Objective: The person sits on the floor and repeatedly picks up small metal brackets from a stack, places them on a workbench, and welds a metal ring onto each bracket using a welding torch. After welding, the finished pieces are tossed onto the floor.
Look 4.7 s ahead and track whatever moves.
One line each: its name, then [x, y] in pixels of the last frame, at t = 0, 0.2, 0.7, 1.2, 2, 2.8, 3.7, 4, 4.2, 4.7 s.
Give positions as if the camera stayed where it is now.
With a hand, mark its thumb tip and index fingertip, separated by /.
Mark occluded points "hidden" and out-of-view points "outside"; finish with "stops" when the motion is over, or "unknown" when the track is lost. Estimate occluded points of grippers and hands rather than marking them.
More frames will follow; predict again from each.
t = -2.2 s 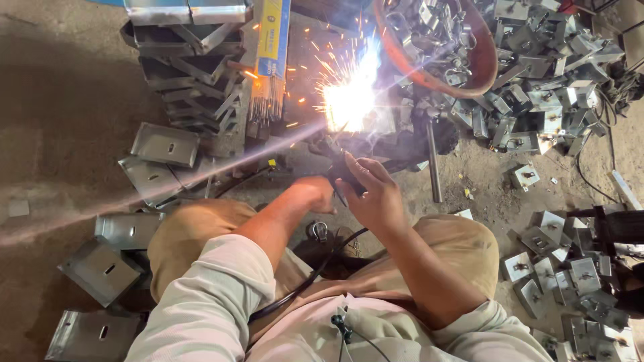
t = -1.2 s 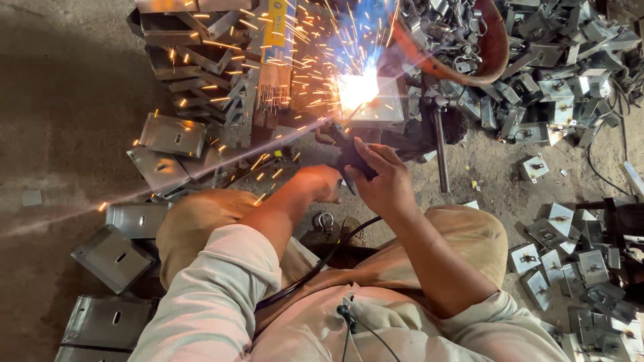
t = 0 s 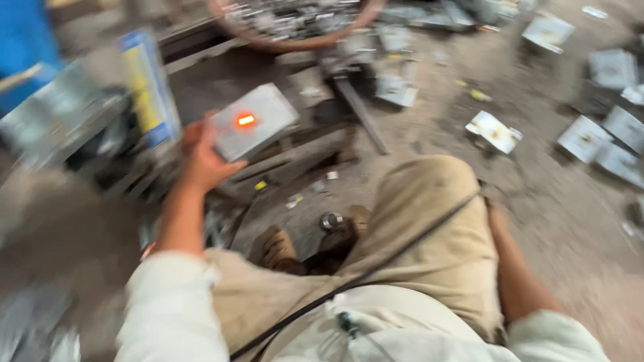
metal box bracket with weld spot: [252, 123] [243, 120] [557, 88] [619, 132] hidden hidden hidden hidden hidden hidden
black welding electrode holder with cable: [459, 206] [477, 208] [481, 238] [513, 205] hidden hidden hidden hidden hidden hidden
slotted metal box bracket: [75, 150] [75, 150] [75, 150] [75, 150] [75, 150] [183, 199] [266, 165] [274, 182] [275, 181] [278, 177]
left hand: [245, 166]/[211, 108] [228, 154]/[215, 95] [548, 115]/[549, 40] [287, 212]/[286, 183] [113, 177]/[82, 163] [138, 183]/[144, 189] [287, 207]/[276, 201] [315, 105]/[298, 94] [324, 39]/[303, 22] [305, 40]/[303, 54]
right hand: [486, 190]/[479, 198] [478, 207]/[469, 210] [486, 216]/[482, 231] [527, 186]/[519, 198] [413, 136]/[413, 145] [369, 141]/[370, 150] [317, 190]/[321, 185] [304, 209]/[295, 172] [310, 213]/[298, 191] [329, 161]/[328, 142]

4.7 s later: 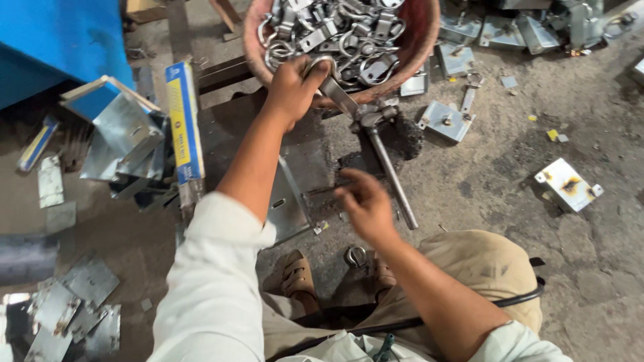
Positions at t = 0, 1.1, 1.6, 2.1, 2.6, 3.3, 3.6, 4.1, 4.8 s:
slotted metal box bracket: [284, 204] [299, 183] [305, 183] [306, 179] [297, 194] [267, 163] [272, 153] [267, 148] [269, 155]
metal ring with strap: [330, 84] [287, 165] [290, 165] [289, 166] [284, 185] [260, 171] hidden hidden hidden
metal-handled ball-peen hammer: [384, 159] [362, 154] [310, 219] [354, 232] [340, 180] [378, 154] [383, 168] stops
left hand: [327, 63]/[326, 76] [280, 142]/[277, 144] [282, 142]/[280, 146] [271, 150]/[264, 141] [270, 173]/[263, 168] [267, 178]/[257, 161] [258, 146]/[255, 142] [252, 144]/[248, 138] [251, 148]/[246, 146]
right hand: [340, 194]/[344, 172] [377, 205]/[389, 173] [340, 246]/[340, 229] [351, 264]/[352, 253] [374, 213]/[384, 185] [406, 186]/[418, 158] [498, 200]/[516, 177] [548, 252]/[530, 248] [373, 199]/[397, 176]

